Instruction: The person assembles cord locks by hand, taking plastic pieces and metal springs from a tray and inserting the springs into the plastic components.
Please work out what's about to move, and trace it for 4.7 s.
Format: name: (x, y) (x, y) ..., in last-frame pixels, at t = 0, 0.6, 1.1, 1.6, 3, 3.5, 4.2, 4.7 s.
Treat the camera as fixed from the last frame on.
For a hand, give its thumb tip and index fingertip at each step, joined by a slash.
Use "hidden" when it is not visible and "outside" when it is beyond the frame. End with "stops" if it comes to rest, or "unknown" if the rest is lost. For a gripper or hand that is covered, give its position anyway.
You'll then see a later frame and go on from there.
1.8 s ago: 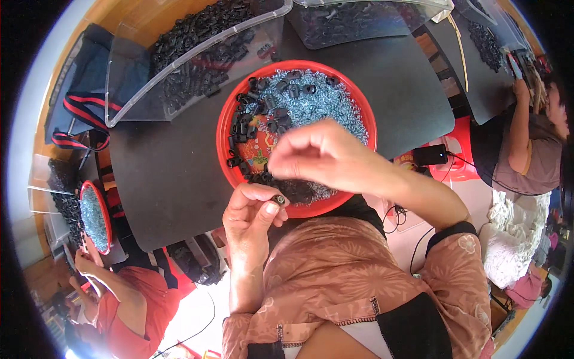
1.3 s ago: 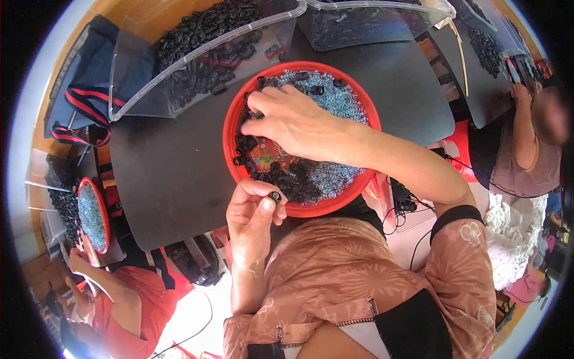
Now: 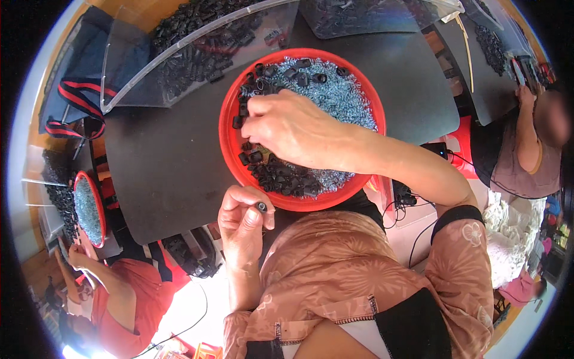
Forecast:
black plastic cord lock body: (261, 207) (254, 195) (263, 189) (267, 186) (273, 183) (274, 184) (276, 189) (285, 190)
black plastic cord lock plunger: hidden (255, 153) (270, 182) (279, 182) (281, 180) (283, 181) (281, 186) (292, 185)
left hand: (253, 213)/(255, 202) (249, 198)/(247, 189) (259, 191)/(254, 184) (261, 187)/(256, 178) (266, 184)/(262, 178) (266, 185)/(262, 179) (270, 195)/(267, 188) (277, 194)/(273, 188)
right hand: (265, 141)/(259, 137) (263, 161)/(265, 154) (282, 185)/(268, 178) (290, 187)/(257, 146) (288, 182)/(258, 142) (289, 183)/(260, 142) (292, 189)/(280, 176) (301, 193)/(301, 188)

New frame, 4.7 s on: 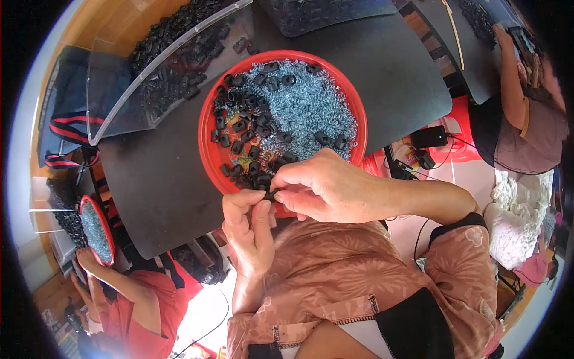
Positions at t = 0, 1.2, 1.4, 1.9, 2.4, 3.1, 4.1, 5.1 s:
black plastic cord lock body: (268, 197) (267, 195) (280, 210) (102, 122) hidden hidden hidden hidden
black plastic cord lock body: hidden hidden hidden hidden hidden (239, 132) (225, 168) (251, 183)
left hand: (263, 200)/(257, 195) (263, 200)/(258, 195) (272, 213)/(266, 207) (85, 126)/(93, 108) (210, 153)/(206, 144) (238, 134)/(235, 126) (215, 170)/(215, 161) (254, 186)/(243, 170)
right hand: (283, 199)/(284, 193) (277, 200)/(283, 200) (286, 217)/(293, 212) (223, 114)/(226, 104) (235, 114)/(239, 102) (275, 114)/(275, 115) (251, 135)/(255, 124) (273, 181)/(270, 166)

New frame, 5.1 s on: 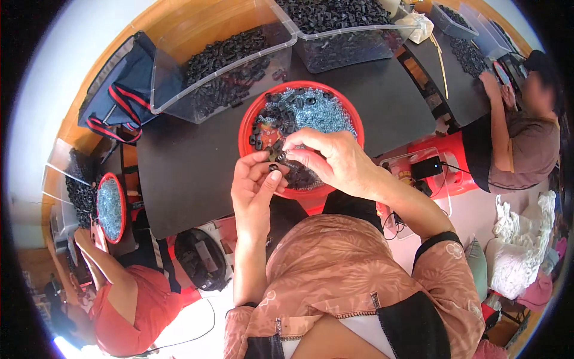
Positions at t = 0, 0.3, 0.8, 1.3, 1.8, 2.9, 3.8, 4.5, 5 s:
black plastic cord lock body: (274, 168) (274, 166) (270, 163) hidden hidden (292, 172) (287, 158) (307, 175) (198, 57)
left hand: (276, 170)/(269, 157) (274, 169)/(267, 159) (270, 167)/(264, 159) (277, 166)/(282, 160) (276, 162)/(280, 157) (285, 160)/(297, 157) (284, 159)/(283, 156) (304, 178)/(297, 172) (195, 55)/(183, 52)
right hand: (292, 160)/(292, 149) (287, 162)/(289, 152) (287, 172)/(279, 155) (276, 198)/(258, 144) (284, 192)/(259, 150) (301, 158)/(294, 146) (303, 159)/(297, 157) (317, 176)/(315, 176) (298, 125)/(299, 125)

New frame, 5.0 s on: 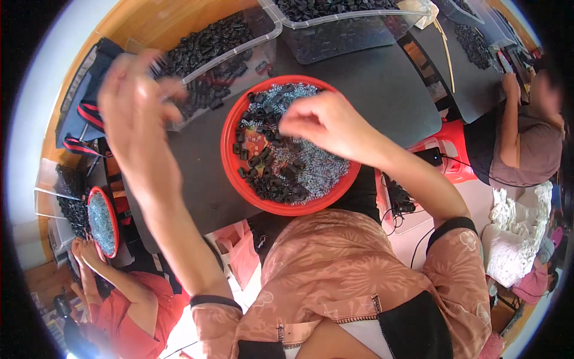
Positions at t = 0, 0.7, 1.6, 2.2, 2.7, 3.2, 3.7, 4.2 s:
black plastic cord lock body: hidden hidden hidden (251, 100) (252, 107) (272, 154) (284, 157) (284, 145)
small metal spring: hidden hidden hidden hidden hidden hidden (293, 156) (291, 142)
left hand: (151, 69)/(141, 64) (253, 160)/(252, 154) (248, 136)/(241, 130) (249, 108)/(249, 99) (255, 113)/(250, 103) (271, 160)/(271, 149) (282, 156)/(283, 155) (281, 144)/(284, 144)
right hand: (287, 130)/(288, 129) (285, 113)/(287, 110) (299, 126)/(302, 121) (319, 134)/(322, 130) (310, 141)/(313, 135) (305, 140)/(309, 129) (305, 157)/(311, 148) (298, 146)/(306, 147)

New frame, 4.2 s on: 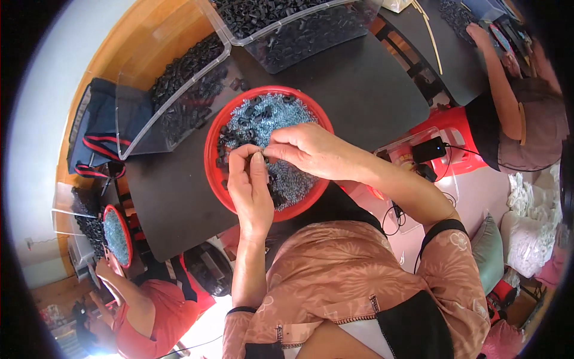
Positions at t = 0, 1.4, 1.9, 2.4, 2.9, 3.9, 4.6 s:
black plastic cord lock body: (260, 154) (249, 166) (244, 170) (262, 169) (246, 165) (250, 171) (261, 169)
small metal spring: (264, 151) hidden (256, 160) (262, 163) (263, 152) (250, 169) hidden
left hand: (256, 154)/(261, 153) (255, 169)/(248, 157) (246, 166)/(247, 165) (254, 163)/(254, 166) (244, 164)/(251, 154) (242, 167)/(247, 161) (252, 169)/(263, 160)
right hand: (269, 154)/(281, 154) (277, 162)/(282, 155) (269, 169)/(276, 162) (271, 168)/(273, 162) (271, 157)/(278, 152) (273, 156)/(242, 130) (261, 151)/(247, 141)

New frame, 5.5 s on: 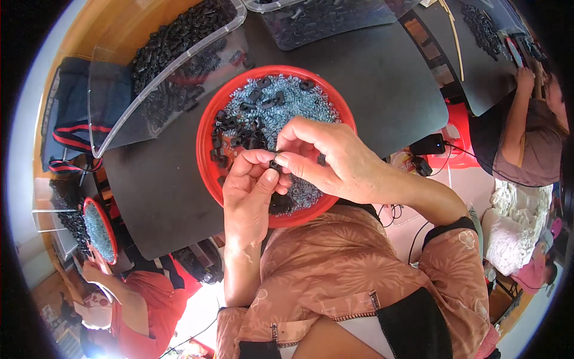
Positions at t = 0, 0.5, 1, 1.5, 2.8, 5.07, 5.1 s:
black plastic cord lock body: hidden hidden hidden hidden (268, 105) (208, 173) (208, 174)
left hand: (272, 171)/(270, 153) (269, 169)/(266, 158) (272, 171)/(268, 160) (279, 181)/(272, 174) (267, 112)/(266, 101) (200, 179)/(207, 171) (200, 180)/(207, 173)
right hand: (284, 165)/(292, 150) (288, 170)/(289, 169) (286, 167)/(284, 167) (292, 180)/(301, 179) (308, 123)/(311, 120) (284, 167)/(285, 161) (287, 154)/(289, 148)

